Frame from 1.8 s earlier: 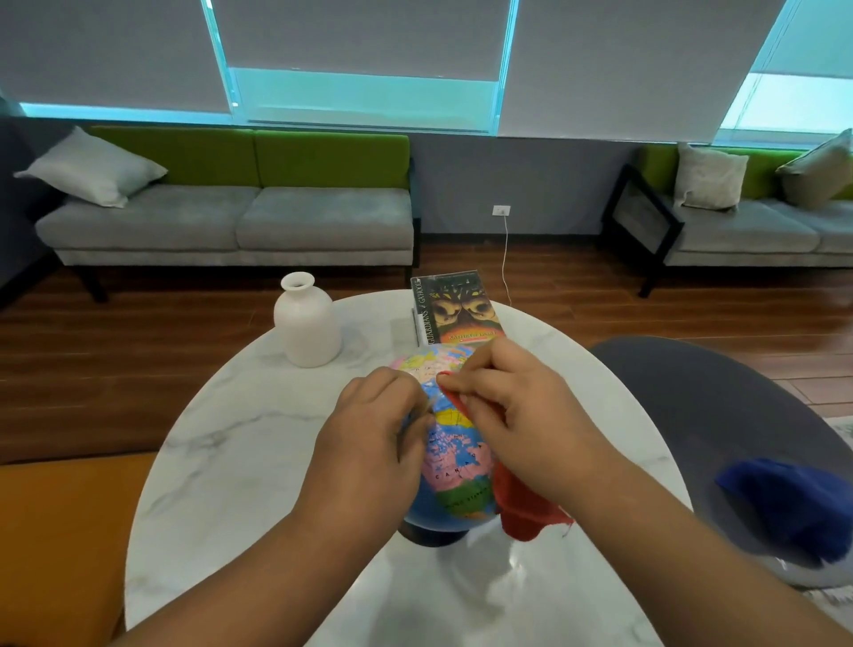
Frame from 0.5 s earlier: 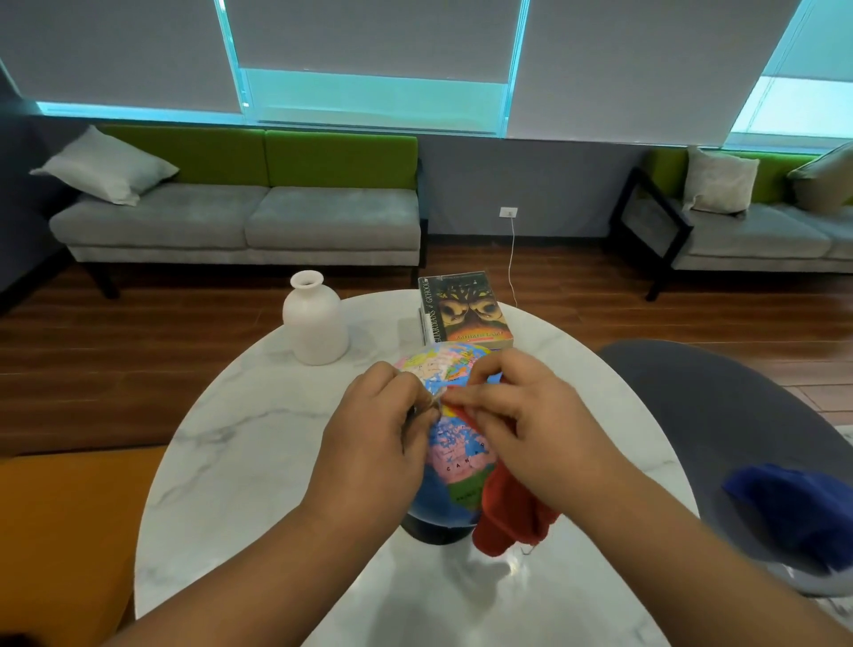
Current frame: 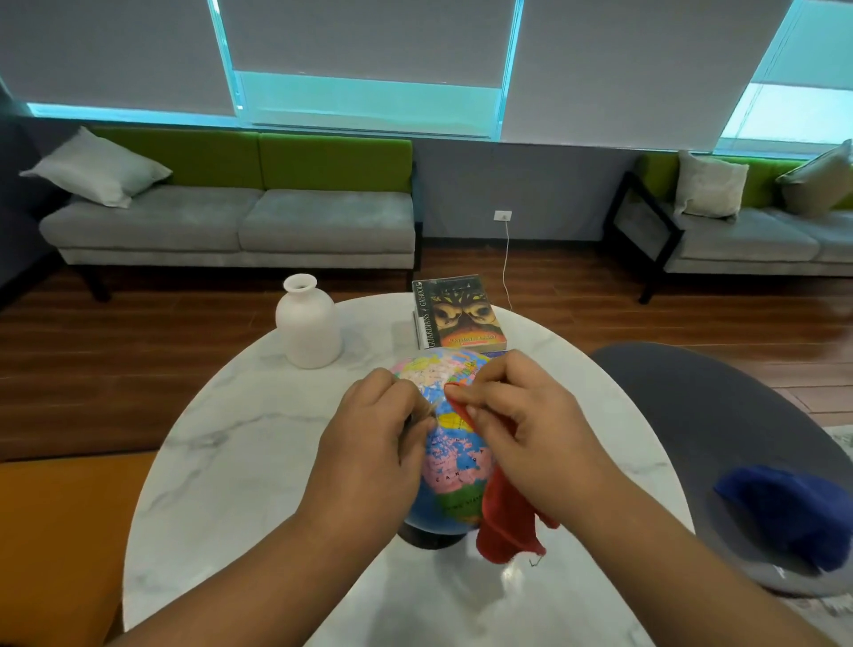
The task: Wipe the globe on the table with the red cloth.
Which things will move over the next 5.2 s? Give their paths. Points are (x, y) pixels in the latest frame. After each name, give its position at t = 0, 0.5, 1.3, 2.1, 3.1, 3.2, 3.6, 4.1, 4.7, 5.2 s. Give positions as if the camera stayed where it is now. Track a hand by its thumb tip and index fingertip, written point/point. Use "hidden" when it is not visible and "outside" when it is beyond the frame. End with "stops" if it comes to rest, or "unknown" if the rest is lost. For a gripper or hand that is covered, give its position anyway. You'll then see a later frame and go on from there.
red cloth: (507, 518) (542, 498) (492, 532) (497, 519) (535, 503) (535, 483) (529, 491) (521, 505) (500, 522) (521, 508)
right hand: (468, 400)/(447, 385) (523, 403)/(506, 397) (449, 421)/(426, 408) (449, 395)/(428, 386) (517, 383)/(493, 378) (517, 367)/(490, 357) (513, 364)/(487, 353) (491, 384)/(466, 370) (485, 408)/(462, 388) (530, 389)/(508, 372)

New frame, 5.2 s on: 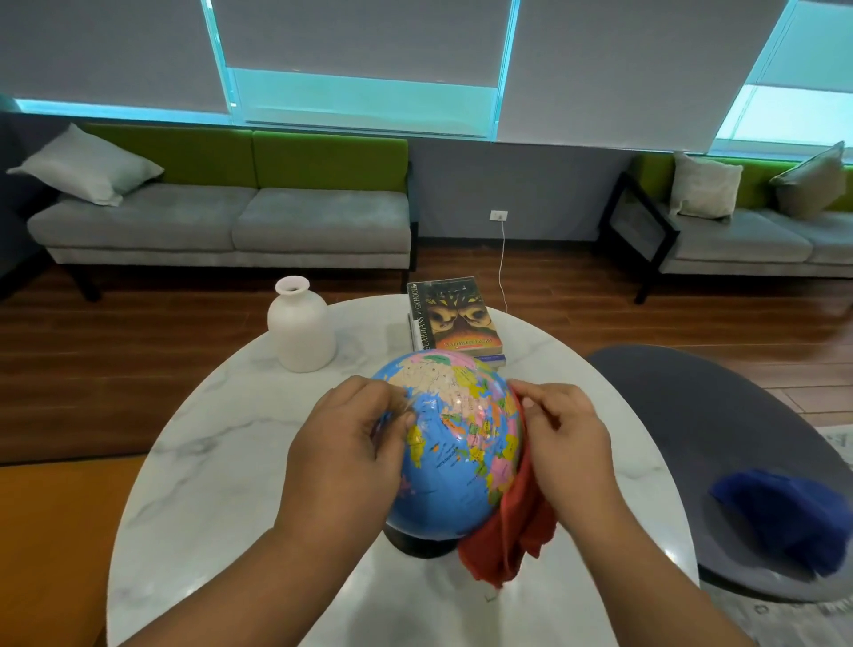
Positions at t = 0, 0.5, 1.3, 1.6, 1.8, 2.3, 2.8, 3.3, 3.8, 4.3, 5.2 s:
red cloth: (517, 520) (511, 512) (489, 546) (497, 531) (464, 556) (486, 520) (491, 521) (535, 504) (509, 501) (520, 489) (525, 514)
right hand: (526, 396)/(504, 379) (512, 384)/(485, 367) (460, 427)/(434, 408) (476, 392)/(449, 370) (435, 450)/(414, 428) (455, 370)/(424, 356) (454, 386)/(425, 373) (528, 396)/(502, 385) (485, 365)/(461, 347) (481, 354)/(457, 344) (495, 401)/(481, 417)

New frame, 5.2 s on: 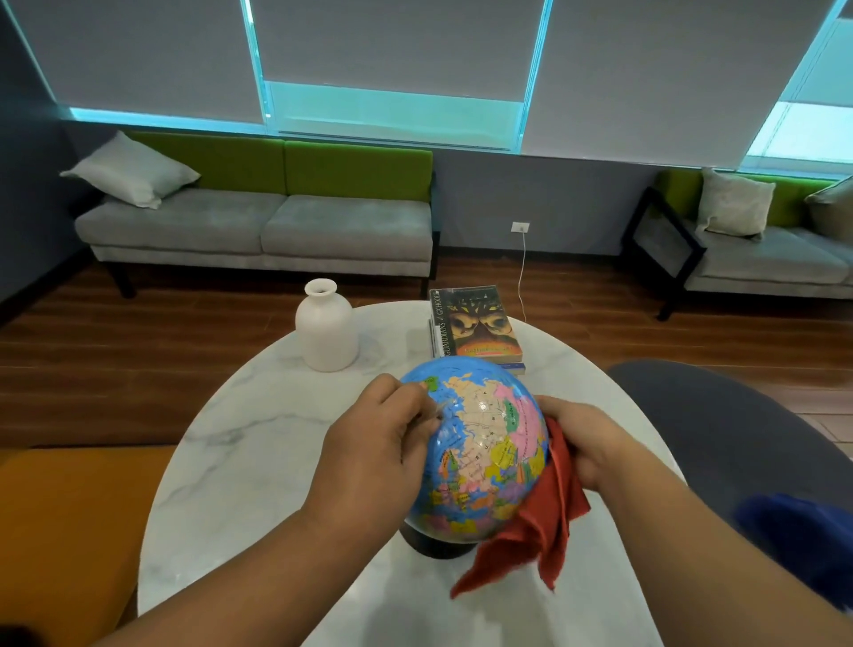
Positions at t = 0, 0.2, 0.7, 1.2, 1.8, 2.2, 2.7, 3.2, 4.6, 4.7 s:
blue desk globe: (461, 450) (457, 446) (454, 438) (459, 438) (459, 442) (461, 443) (456, 442) (459, 443) (450, 434) (450, 437)
red cloth: (541, 518) (548, 498) (473, 549) (476, 530) (582, 530) (569, 527) (540, 553) (523, 545) (469, 433) (505, 555)
left hand: (434, 417)/(436, 424) (425, 410)/(426, 412) (423, 400)/(423, 405) (425, 400)/(424, 403) (421, 415)/(426, 407) (426, 419)/(434, 411) (427, 414)/(432, 411) (420, 409)/(422, 404) (416, 400)/(416, 398) (414, 398)/(416, 400)
right hand: (514, 405)/(499, 420) (531, 383)/(507, 368) (484, 439)/(455, 419) (438, 497)/(421, 470) (604, 449)/(592, 416) (592, 440)/(581, 409) (502, 413)/(477, 385) (529, 433)/(508, 424) (449, 444)/(425, 409) (463, 437)/(439, 405)

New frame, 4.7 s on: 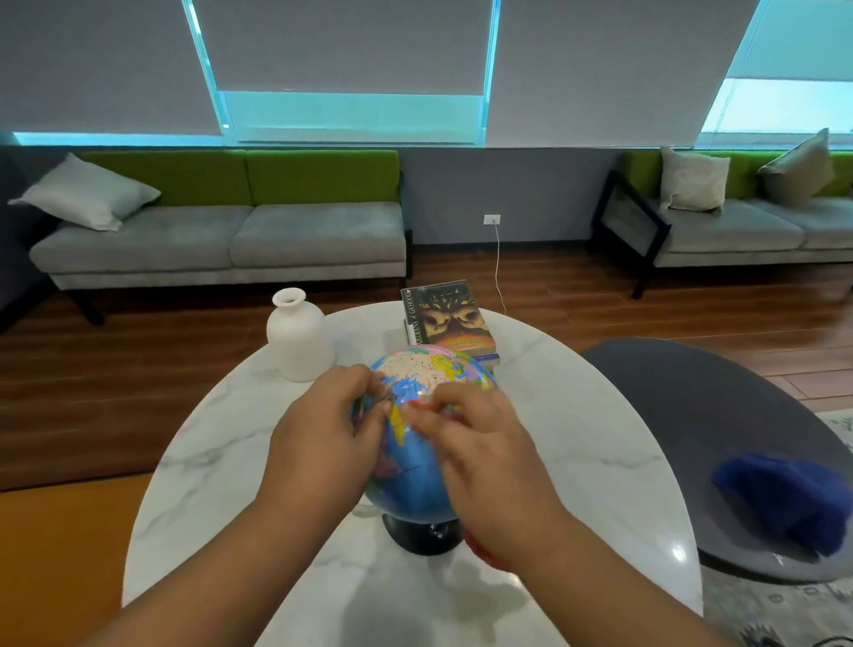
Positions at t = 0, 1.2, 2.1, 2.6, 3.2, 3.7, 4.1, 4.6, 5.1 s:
blue desk globe: (422, 434) (428, 438) (425, 431) (424, 434) (427, 435) (431, 432) (364, 417) (370, 422) (381, 418)
red cloth: (480, 544) (514, 468) (456, 567) (481, 523) (565, 562) (524, 598) (529, 604) (468, 579) (474, 587)
left hand: (381, 399)/(382, 401) (390, 406)/(392, 403) (373, 395)/(372, 395) (381, 400)/(382, 399) (327, 517)/(344, 491) (388, 504)/(385, 527) (359, 507)/(368, 515) (340, 509)/(348, 514) (341, 495)/(347, 506)
right hand: (431, 433)/(406, 403) (460, 354)/(440, 342) (459, 520)/(442, 512) (464, 426)/(438, 406) (560, 486)/(544, 477) (497, 582)/(493, 526) (516, 565)/(498, 534) (441, 527)/(429, 507) (436, 530)/(446, 527)

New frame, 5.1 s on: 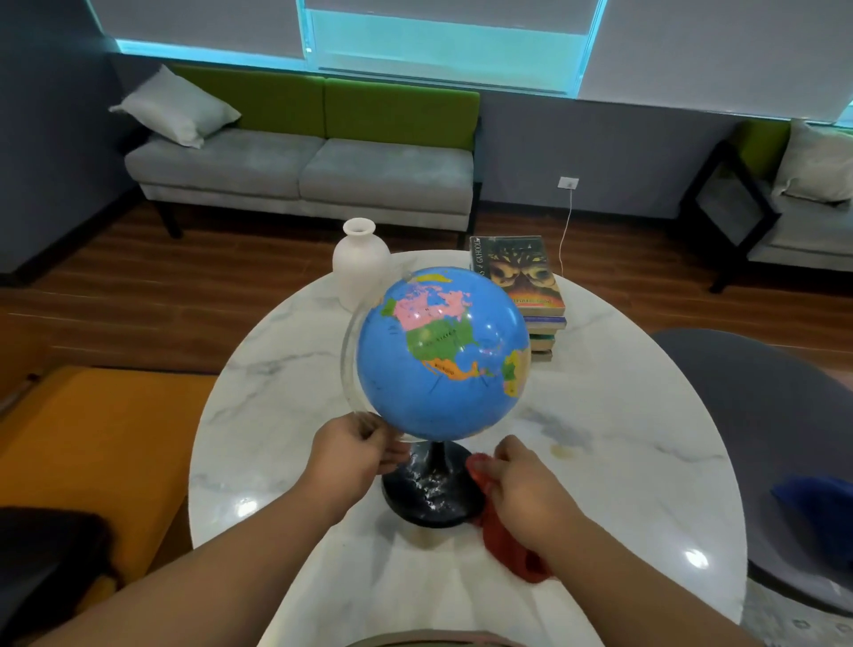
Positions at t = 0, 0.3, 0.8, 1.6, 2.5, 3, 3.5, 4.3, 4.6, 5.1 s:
red cloth: (507, 536) (508, 532) (497, 512) (497, 525) (490, 529) (487, 533) (484, 536) (505, 541) (515, 537) (521, 521)
right hand: (476, 476)/(486, 476) (466, 472)/(483, 475) (449, 477)/(442, 470) (472, 477)/(480, 477) (462, 493)/(479, 491) (460, 503)/(476, 504) (452, 502)/(436, 476) (459, 467)/(481, 471) (468, 457)/(454, 441) (449, 449)/(448, 442)

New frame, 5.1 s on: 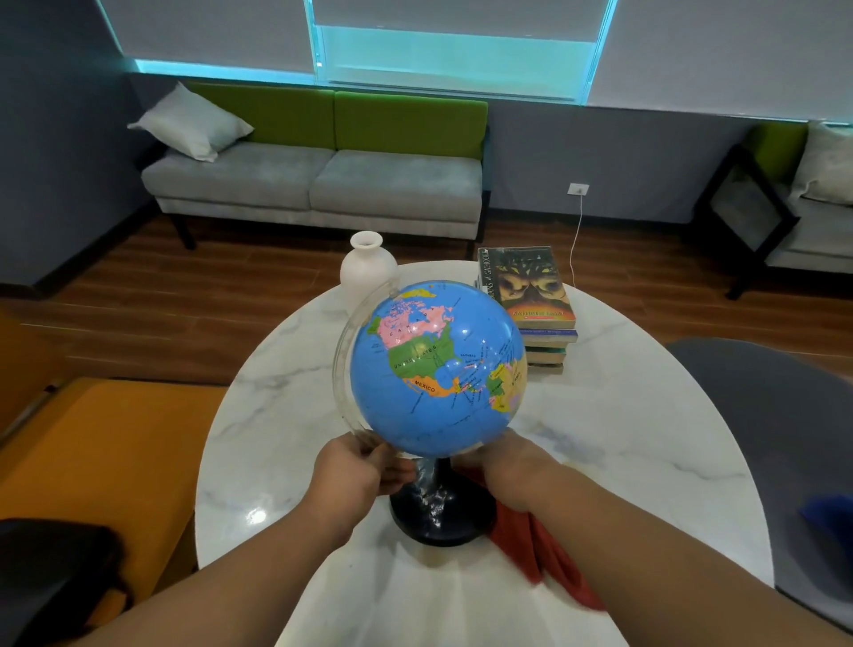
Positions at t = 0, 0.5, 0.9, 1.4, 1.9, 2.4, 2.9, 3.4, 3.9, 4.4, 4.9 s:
blue desk globe: (439, 371) (434, 368) (430, 367) (435, 370) (432, 368) (436, 383) (425, 402) (428, 397) (454, 379) (480, 363) (451, 388)
red cloth: (533, 544) (535, 557) (491, 562) (517, 553) (491, 565) (514, 536) (521, 500) (495, 531) (529, 530) (586, 473) (581, 452)
left hand: (394, 441)/(400, 451) (386, 442)/(396, 447) (387, 444)/(393, 448) (391, 446)/(398, 450) (393, 445)/(399, 450) (389, 449)/(396, 456) (373, 466)/(374, 448) (359, 444)/(338, 437) (473, 484)/(496, 467) (372, 486)/(382, 481) (405, 484)/(411, 462)
right hand: (458, 467)/(457, 460) (472, 472)/(462, 466) (467, 535)/(464, 528) (461, 550)/(434, 521) (474, 534)/(474, 529) (528, 486)/(509, 446) (530, 422)/(518, 428) (458, 450)/(455, 447) (464, 441)/(507, 449) (555, 377)/(560, 395) (542, 358)/(537, 375)

